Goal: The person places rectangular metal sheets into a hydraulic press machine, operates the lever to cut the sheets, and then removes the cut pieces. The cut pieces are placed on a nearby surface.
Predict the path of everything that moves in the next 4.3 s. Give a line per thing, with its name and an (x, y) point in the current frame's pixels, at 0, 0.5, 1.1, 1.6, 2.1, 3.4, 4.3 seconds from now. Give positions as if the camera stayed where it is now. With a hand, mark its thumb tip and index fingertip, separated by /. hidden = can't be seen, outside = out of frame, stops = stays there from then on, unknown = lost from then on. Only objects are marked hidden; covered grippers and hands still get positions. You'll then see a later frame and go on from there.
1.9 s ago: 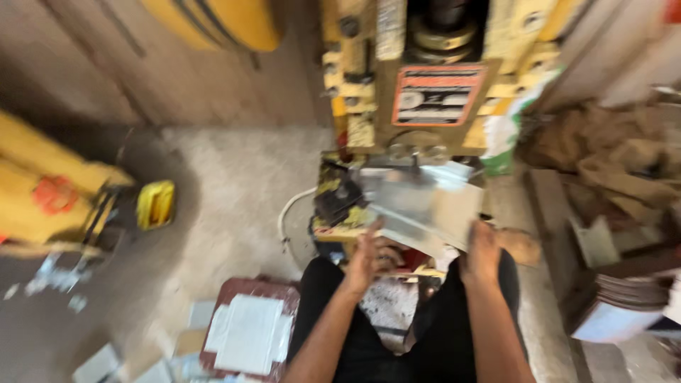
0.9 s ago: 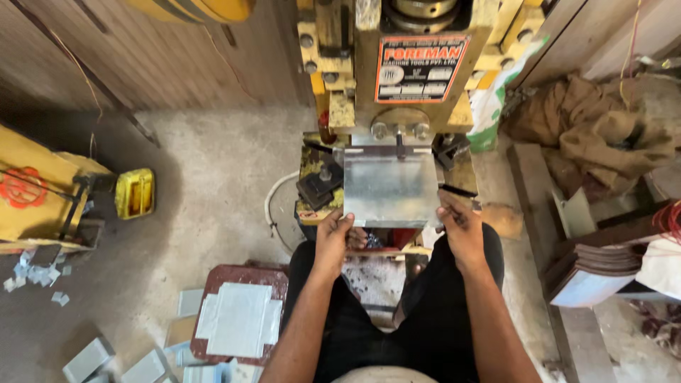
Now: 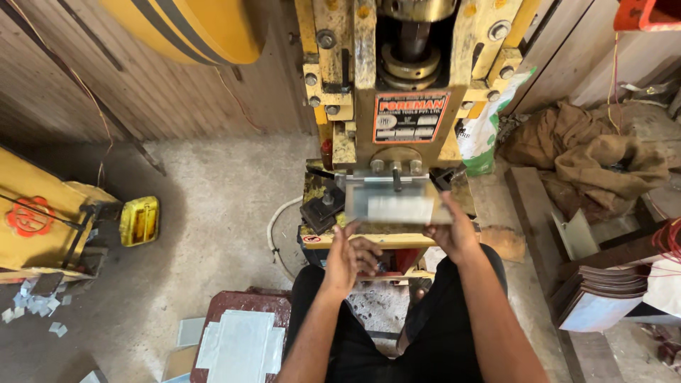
notched galvanized metal sheet: (396, 202) (392, 206) (390, 205) (393, 194) (402, 243) (396, 192) (299, 306)
left hand: (334, 228)/(367, 224) (360, 234)/(358, 227) (371, 275)/(382, 281) (407, 234)/(401, 233) (370, 251)/(375, 262) (367, 218)/(340, 200) (275, 316)/(273, 332)
right hand: (448, 198)/(434, 202) (408, 243)/(406, 239) (402, 239)/(399, 241) (423, 240)/(419, 234) (468, 218)/(427, 214) (418, 218)/(450, 195) (327, 309)/(326, 272)

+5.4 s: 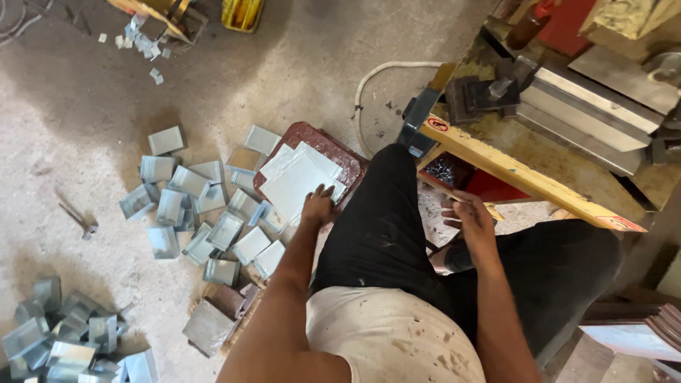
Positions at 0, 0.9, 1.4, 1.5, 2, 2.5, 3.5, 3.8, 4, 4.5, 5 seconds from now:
notched galvanized metal sheet: (301, 183) (290, 193) (288, 197) (291, 190) (292, 196) (419, 149) (542, 156) (546, 155) (549, 159) (555, 139) (564, 168)
left hand: (333, 210)/(332, 205) (287, 212)/(276, 221) (259, 220)/(257, 228) (264, 219)/(248, 232) (273, 189)/(262, 191) (371, 142)/(366, 148) (479, 145)/(488, 136) (474, 130)/(492, 138) (468, 126)/(490, 138) (500, 150)/(515, 172) (511, 182)/(543, 214)
right hand: (457, 206)/(454, 194) (447, 205)/(440, 198) (442, 207)/(437, 201) (439, 208)/(433, 201) (434, 212)/(426, 205) (510, 232)/(505, 201) (579, 222)/(591, 202) (603, 222)/(592, 201) (625, 226)/(605, 201) (636, 170)/(605, 160) (543, 251)/(532, 235)

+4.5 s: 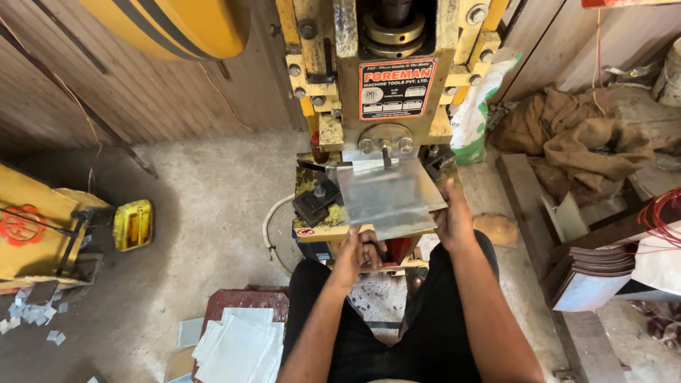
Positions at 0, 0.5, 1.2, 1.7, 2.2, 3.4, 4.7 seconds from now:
notched galvanized metal sheet: (389, 197) (407, 210) (390, 211) (388, 208) (396, 191) (383, 209) (405, 244)
left hand: (350, 226)/(377, 232) (382, 239)/(420, 248) (359, 244)/(340, 234) (342, 233)/(351, 228) (327, 231)/(350, 230) (357, 232)/(355, 221) (363, 243)/(377, 239)
right hand: (449, 187)/(431, 190) (430, 275)/(420, 268) (440, 237)/(436, 220) (444, 228)/(433, 218) (457, 214)/(438, 212) (393, 240)/(390, 241) (477, 231)/(436, 221)

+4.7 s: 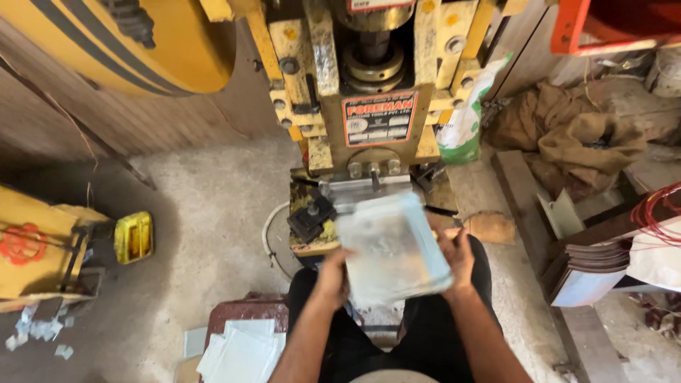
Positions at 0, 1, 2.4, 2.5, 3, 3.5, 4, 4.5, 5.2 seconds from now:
notched galvanized metal sheet: (393, 248) (374, 197) (335, 280) (313, 307) outside outside stops
notched galvanized metal sheet: (242, 356) (242, 356) (242, 356) (242, 356) (242, 356) (231, 346) (258, 254) (371, 225) (370, 217)
left hand: (351, 249)/(365, 243) (351, 225)/(331, 211) (319, 303)/(316, 296) (303, 314)/(306, 319) outside (224, 365)/(228, 369) (251, 295)/(255, 294) (344, 249)/(343, 251) (331, 238)/(340, 231)
right hand: (464, 232)/(424, 223) (401, 223)/(416, 198) (355, 289)/(358, 262) (332, 327)/(327, 292) (332, 300)/(328, 295) (368, 282)/(363, 279) (372, 285)/(364, 271) (413, 249)/(408, 234) (421, 229)/(417, 214)

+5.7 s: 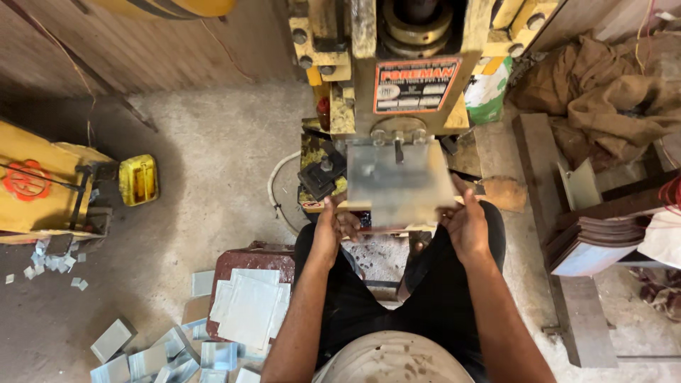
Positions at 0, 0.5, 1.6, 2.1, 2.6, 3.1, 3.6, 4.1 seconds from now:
notched galvanized metal sheet: (399, 183) (425, 182) (390, 176) (403, 164) (389, 177) (389, 174) (398, 162) (401, 200)
left hand: (324, 199)/(352, 195) (349, 216)/(377, 203) (339, 202)/(353, 202) (335, 200)/(367, 202) (365, 210)/(363, 198) (371, 216)/(379, 220) (409, 171)/(413, 190) (344, 196)/(373, 206)
right hand: (469, 190)/(449, 178) (448, 207)/(453, 188) (445, 190)/(437, 188) (465, 162)/(453, 162) (408, 219)/(403, 214) (403, 208)/(399, 207) (447, 203)/(437, 198) (438, 190)/(442, 167)

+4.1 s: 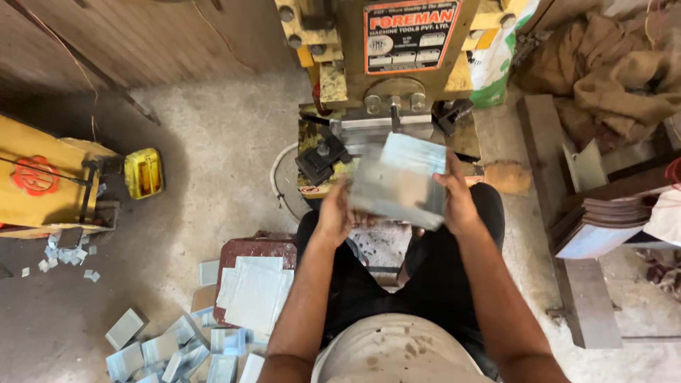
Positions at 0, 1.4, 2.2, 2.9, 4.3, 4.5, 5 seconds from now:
notched galvanized metal sheet: (399, 181) (389, 144) (390, 141) (289, 253) (185, 380) stops
notched galvanized metal sheet: (255, 296) (255, 296) (255, 296) (255, 296) (229, 261) (271, 227) (392, 187)
left hand: (344, 179)/(373, 190) (359, 179)/(344, 155) (354, 179)/(345, 155) (284, 269)/(280, 272) (234, 279)/(227, 283) (249, 256)/(254, 253) (356, 205)/(355, 203)
right hand: (437, 172)/(443, 150) (417, 175)/(437, 153) (439, 160)/(441, 146) (350, 266)/(341, 246) (366, 246)/(359, 237) (375, 241)/(368, 224) (437, 204)/(436, 184)

